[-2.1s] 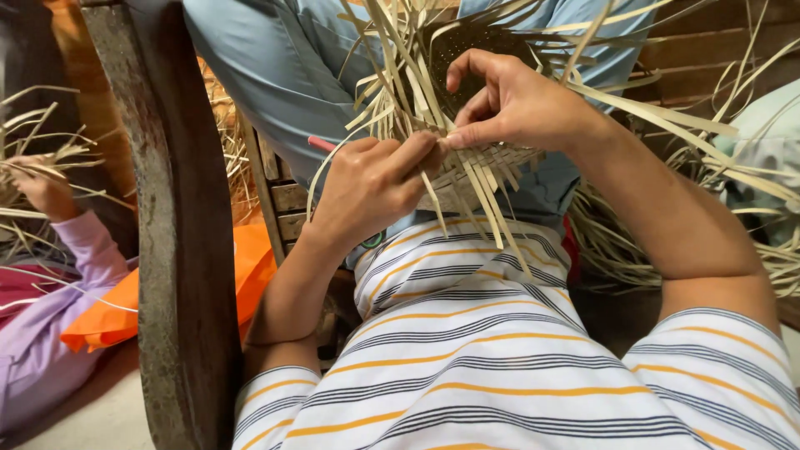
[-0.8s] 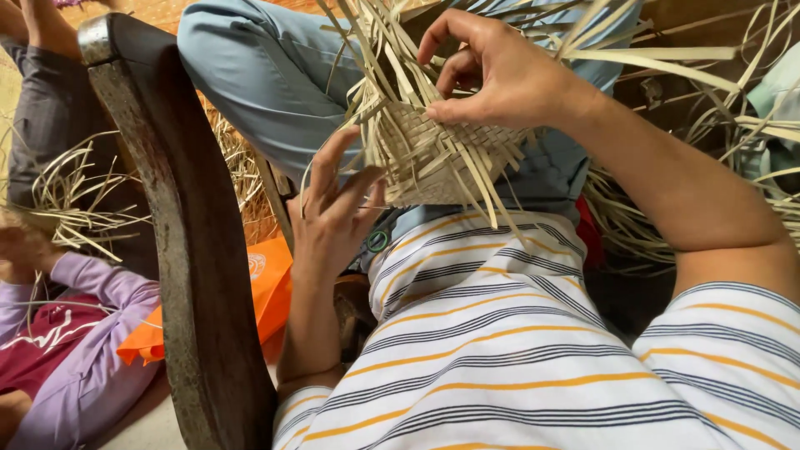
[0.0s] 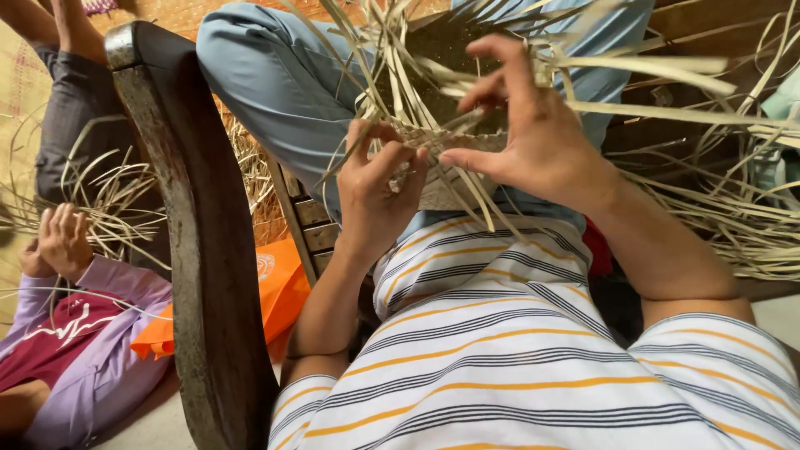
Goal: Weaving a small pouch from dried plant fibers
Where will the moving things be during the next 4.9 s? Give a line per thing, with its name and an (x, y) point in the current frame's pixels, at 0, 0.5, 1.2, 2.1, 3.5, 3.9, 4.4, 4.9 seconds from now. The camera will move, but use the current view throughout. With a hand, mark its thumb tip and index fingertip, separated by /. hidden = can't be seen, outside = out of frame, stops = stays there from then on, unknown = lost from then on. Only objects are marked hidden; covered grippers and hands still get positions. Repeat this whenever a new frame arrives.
woven plant-fiber pouch: (450, 144) (447, 144) (439, 143) (435, 146) (423, 156) (426, 155) (430, 151) (433, 151)
pink-handled weaving tool: hidden hidden hidden hidden (319, 213) (317, 207) (343, 186) (333, 193)
left hand: (423, 149)/(412, 162) (409, 160)/(412, 167) (379, 178)/(370, 186) (349, 195)/(348, 200) (392, 167)/(404, 159) (390, 163)/(402, 159) (410, 171)/(426, 159) (425, 169)/(420, 160)
right hand: (444, 163)/(471, 56) (439, 141)/(438, 126) (442, 137)/(433, 130) (447, 138)/(436, 125) (444, 132)/(448, 113) (447, 134)/(447, 109) (447, 134)/(447, 112) (459, 133)/(453, 130)

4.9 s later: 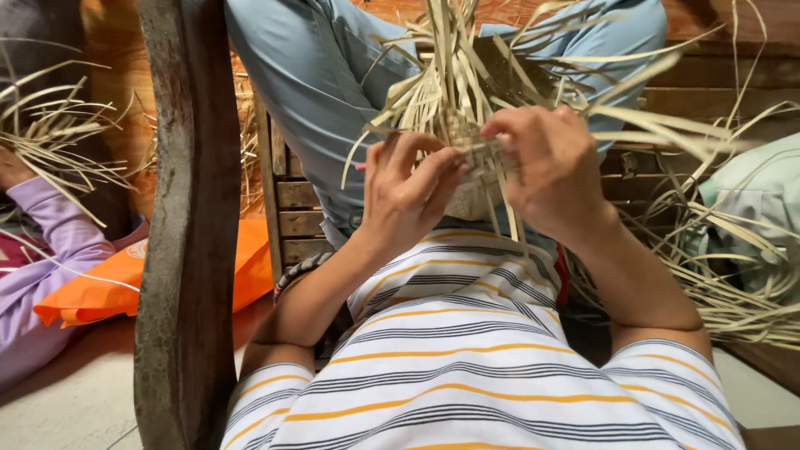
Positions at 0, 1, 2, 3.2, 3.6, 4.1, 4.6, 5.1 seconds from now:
woven plant-fiber pouch: (472, 148) (457, 144) (443, 145) (442, 143) (448, 146) (453, 146) (472, 144) (479, 143)
pink-handled weaving tool: (362, 166) hidden (342, 149) hidden hidden hidden (370, 133) (383, 109)
left hand: (461, 163)/(460, 153) (437, 143)/(433, 134) (410, 148)/(427, 140) (437, 151)/(413, 148) (435, 152)/(434, 145) (439, 165)/(443, 155) (443, 163)/(453, 157) (458, 140)/(465, 140)
right hand: (502, 136)/(494, 132) (497, 139)/(506, 145) (488, 135)/(491, 142) (454, 142)/(462, 141) (463, 144)/(474, 120) (461, 161)/(486, 130) (467, 151)/(486, 115) (492, 168)/(481, 105)

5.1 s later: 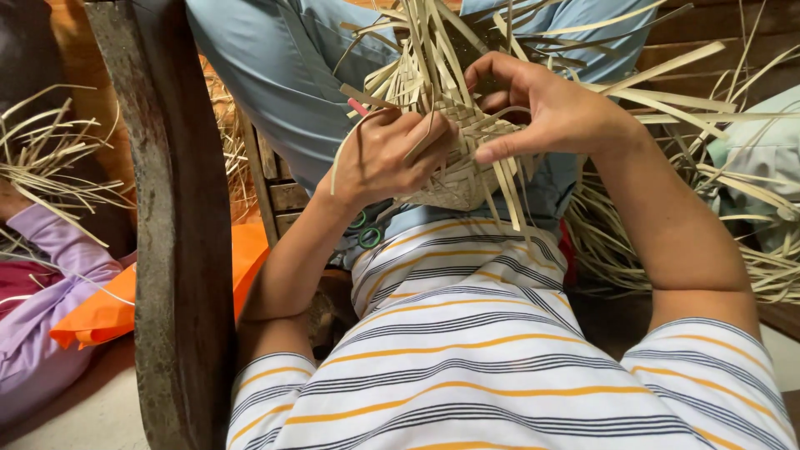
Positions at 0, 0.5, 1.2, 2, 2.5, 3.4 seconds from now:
woven plant-fiber pouch: (465, 135) (466, 133) (468, 133) (479, 124) (481, 141) (434, 190)
green-and-black scissors: (366, 230) (366, 230) (366, 230) (366, 230) (358, 250) (350, 190)
left hand: (442, 135)/(449, 134) (353, 172)/(356, 163) (362, 176)/(377, 151) (364, 233)/(352, 221) (351, 280)/(346, 250) (383, 205)/(345, 148)
right hand: (481, 160)/(463, 94) (490, 139)/(485, 117) (467, 153)/(478, 141) (491, 115)/(489, 90) (477, 137)/(477, 134) (411, 68)/(412, 59)

